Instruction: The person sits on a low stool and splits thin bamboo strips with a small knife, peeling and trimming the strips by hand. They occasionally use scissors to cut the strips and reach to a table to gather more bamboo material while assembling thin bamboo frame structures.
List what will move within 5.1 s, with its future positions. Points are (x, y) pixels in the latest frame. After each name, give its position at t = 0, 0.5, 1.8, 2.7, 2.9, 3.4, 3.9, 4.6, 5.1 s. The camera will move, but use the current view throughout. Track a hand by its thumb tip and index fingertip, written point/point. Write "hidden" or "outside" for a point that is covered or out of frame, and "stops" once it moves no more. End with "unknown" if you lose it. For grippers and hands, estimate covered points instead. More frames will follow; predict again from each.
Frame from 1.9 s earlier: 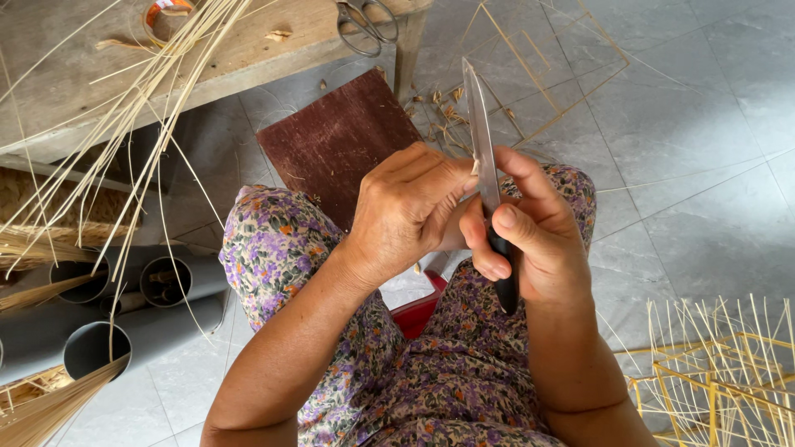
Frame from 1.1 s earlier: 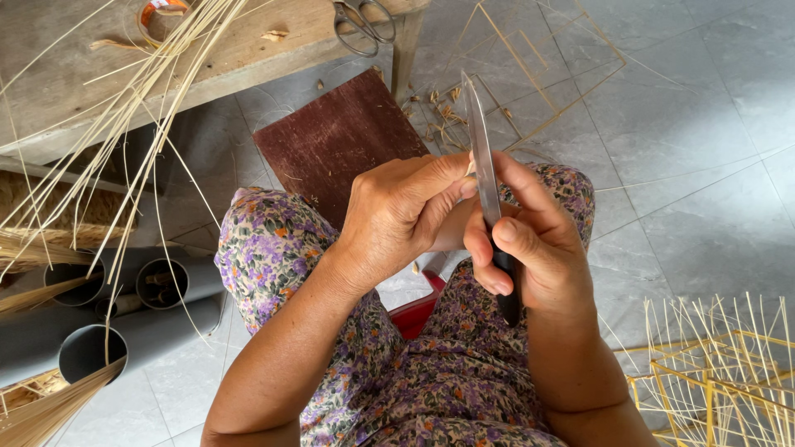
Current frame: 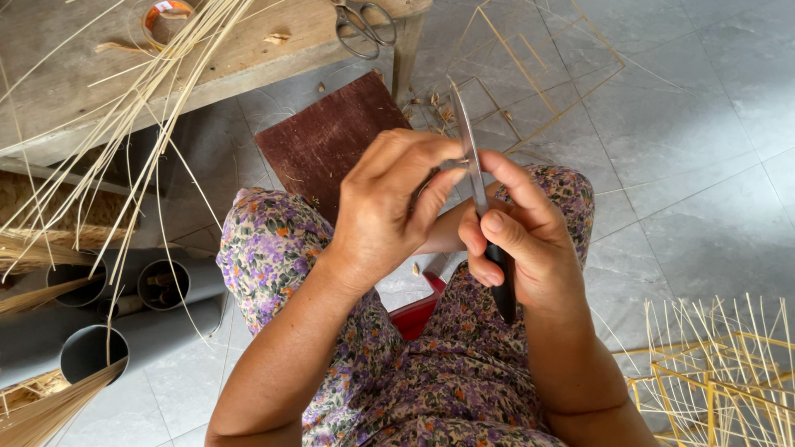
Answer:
black-handled knife: (482, 209) (472, 214) (473, 218) (465, 220) (459, 217) (452, 213) (456, 212) (508, 192) (456, 224)
thin bamboo strip: (609, 191) (601, 190) (604, 195) (601, 195) (602, 195) (606, 199) (604, 195) (492, 165) (454, 195)
left hand: (460, 175)/(455, 154) (449, 179)/(440, 175) (451, 185)/(443, 176) (447, 183)/(433, 177) (444, 178)/(428, 173) (433, 172)/(420, 170) (452, 183)/(456, 163) (288, 256)/(300, 254) (242, 327)/(207, 277)
right hand: (497, 217)/(482, 154) (480, 230)/(469, 170) (490, 232)/(475, 177) (476, 234)/(462, 177) (464, 233)/(453, 172) (453, 221)/(447, 166) (454, 224)/(459, 169) (499, 189)/(509, 148) (447, 231)/(453, 180)

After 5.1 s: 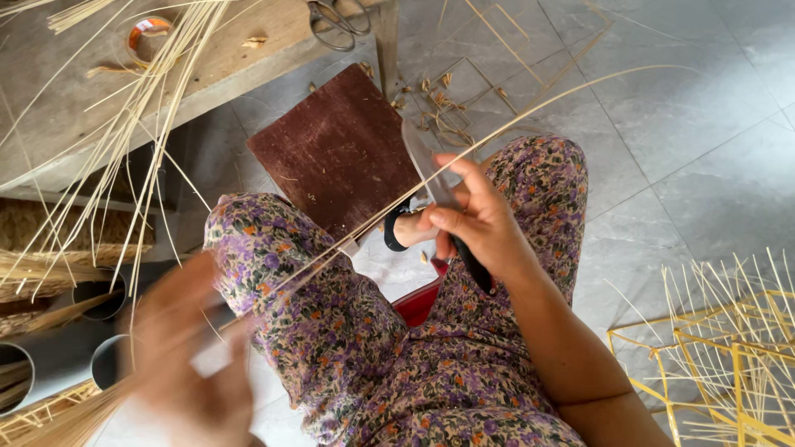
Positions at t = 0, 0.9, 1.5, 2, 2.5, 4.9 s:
black-handled knife: (445, 205) (540, 169) (476, 198) (569, 166) (499, 191) outside
thin bamboo strip: (435, 175) (497, 176) (485, 185) (520, 179) (513, 175) outside
left hand: (235, 323)/(196, 277) (221, 352)/(237, 314) (401, 258)/(412, 249) (275, 355)/(294, 325) (415, 256)/(430, 253) (44, 75)/(67, 79)
right hand: (435, 213)/(437, 161) (528, 169)/(528, 152) (469, 206)/(465, 184) (553, 167)/(554, 154) (490, 199)/(486, 181) outside

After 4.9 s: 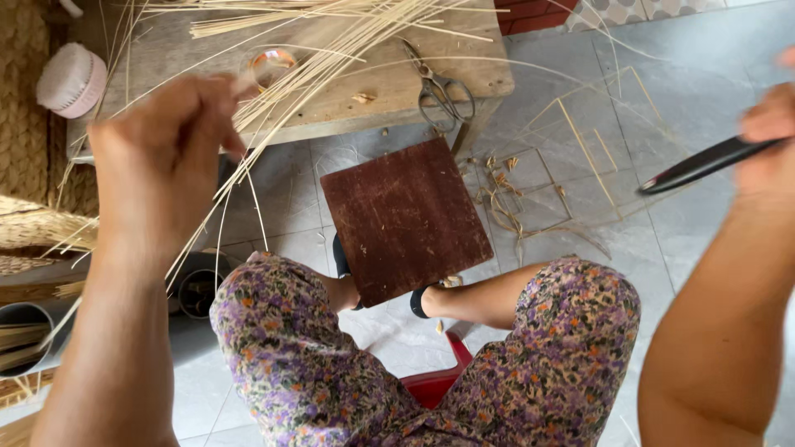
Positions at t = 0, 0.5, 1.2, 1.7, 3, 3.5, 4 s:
black-handled knife: (752, 145) (559, 173) (551, 177) (547, 175) (521, 103) (500, 108) (481, 114)
thin bamboo strip: (497, 60) (148, 104) hidden hidden hidden hidden hidden
thin bamboo strip: hidden hidden hidden hidden (394, 101) (251, 126) (155, 143)
left hand: (211, 108)/(226, 113) (236, 17)/(233, 23) (174, 42)/(193, 44) (199, 74)/(203, 75) (335, 112)/(342, 97) (182, 58)/(189, 61) (278, 82)/(269, 73)
right hand: outside (536, 156)/(521, 153) (523, 165)/(511, 161) (519, 164)/(509, 158) (527, 61)/(480, 76) unknown

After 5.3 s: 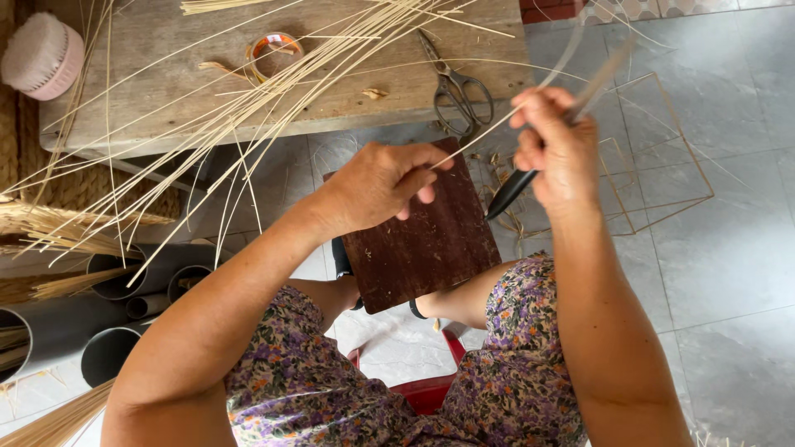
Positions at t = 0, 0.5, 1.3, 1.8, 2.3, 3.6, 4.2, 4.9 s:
black-handled knife: (565, 124) (676, 173) (582, 137) (567, 139) (551, 136) (473, 155) (458, 161) (480, 174)
thin bamboo strip: (478, 137) (303, 71) (235, 71) (235, 71) (235, 71) (235, 71) hidden hidden
long flat bamboo strip: hidden hidden (325, 90) (330, 75) (349, 85) (384, 143) (382, 204) (425, 209)
left hand: (433, 175)/(446, 166) (238, 102)/(244, 112) (292, 131)/(279, 121) (283, 115)/(282, 114) (289, 133)/(288, 138) (245, 330)/(250, 309) (282, 439)/(289, 425) (234, 435)/(229, 410)
right hand: (542, 96)/(530, 102) (726, 109)/(723, 99) (542, 121)/(533, 122) (530, 125)/(519, 123) (514, 123)/(503, 123) (443, 132)/(436, 146) (432, 134)/(435, 145) (456, 129)/(457, 134)

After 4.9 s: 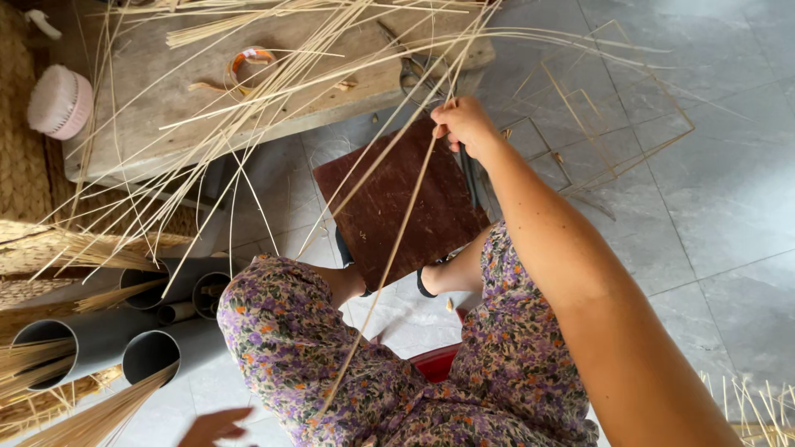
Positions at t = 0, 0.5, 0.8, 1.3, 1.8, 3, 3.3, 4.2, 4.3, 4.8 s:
black-handled knife: (462, 149) (466, 149) (463, 143) (471, 138) (476, 136) (656, 138) (650, 171) (606, 224) (595, 198) (554, 124)
long flat bamboo strip: (416, 192) (403, 191) (409, 175) (416, 165) (420, 169) (452, 181) (505, 228) (451, 215) (445, 219) (448, 203)
box-shaped bamboo frame: (602, 106) (602, 106) (602, 106) (602, 106) (602, 106) (602, 106) (602, 106) (602, 106) (598, 94) (549, 17)
bunch of thin bamboo strips: (261, 99) (261, 99) (261, 99) (294, 84) (290, 92) (295, 66) (276, 79) stops
left hand: (260, 418)/(255, 397) (375, 197)/(364, 134) (397, 125)/(398, 44) (391, 91)/(381, 79) (411, 102)/(392, 83) (346, 61)/outside (391, 289)/(421, 198) (398, 203)/(411, 186) (403, 202)/(410, 176) (413, 199)/(416, 170)
right hand: (432, 110)/(433, 114) (431, 111)/(435, 117) (432, 112)/(435, 121) (443, 113)/(443, 121) (449, 111)/(450, 121) (683, 95)/(671, 92) (672, 123)/(663, 122) (616, 159)/(607, 173) (597, 142)/(588, 160) (535, 74)/(528, 92)

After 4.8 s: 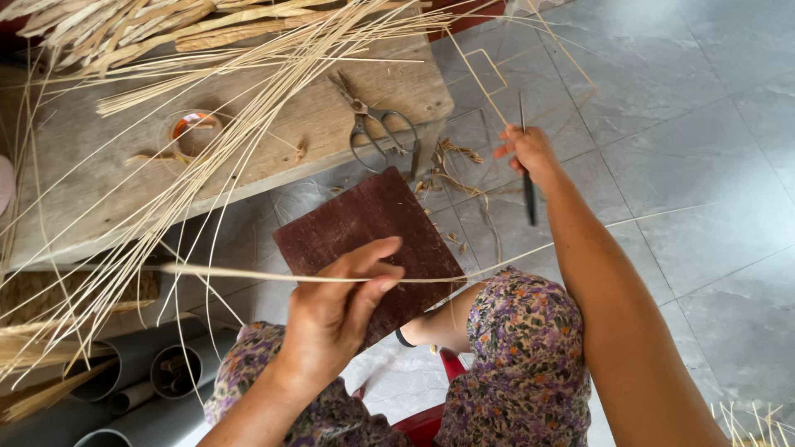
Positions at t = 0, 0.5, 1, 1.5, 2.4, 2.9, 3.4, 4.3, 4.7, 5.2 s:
black-handled knife: (527, 161) (482, 283) (529, 368) (533, 419) (526, 408) (520, 400) (525, 391) (499, 408) (546, 309) (520, 344)
long flat bamboo strip: (429, 281) (454, 274) (457, 354) (497, 342) (505, 338) (507, 333) (511, 319) (516, 305) (486, 297) (491, 318)
box-shaped bamboo frame: (515, 65) (522, 161) stops
left hand: (390, 282)/(390, 247) (455, 274)/(456, 249) (447, 303)/(442, 266) (503, 351)/(506, 325) (484, 345)/(502, 327) (465, 346)/(502, 320) (474, 334)/(490, 327) (471, 359)/(463, 350) (302, 394)/(298, 392) outside
right hand: (504, 113)/(497, 130) (459, 280)/(457, 271) (541, 346)/(481, 284) (538, 417)/(519, 306) (541, 400)/(516, 309) (534, 380)/(511, 315) (535, 369)/(515, 305) (473, 351)/(480, 303) (526, 270)/(550, 243) (510, 328)/(513, 286)

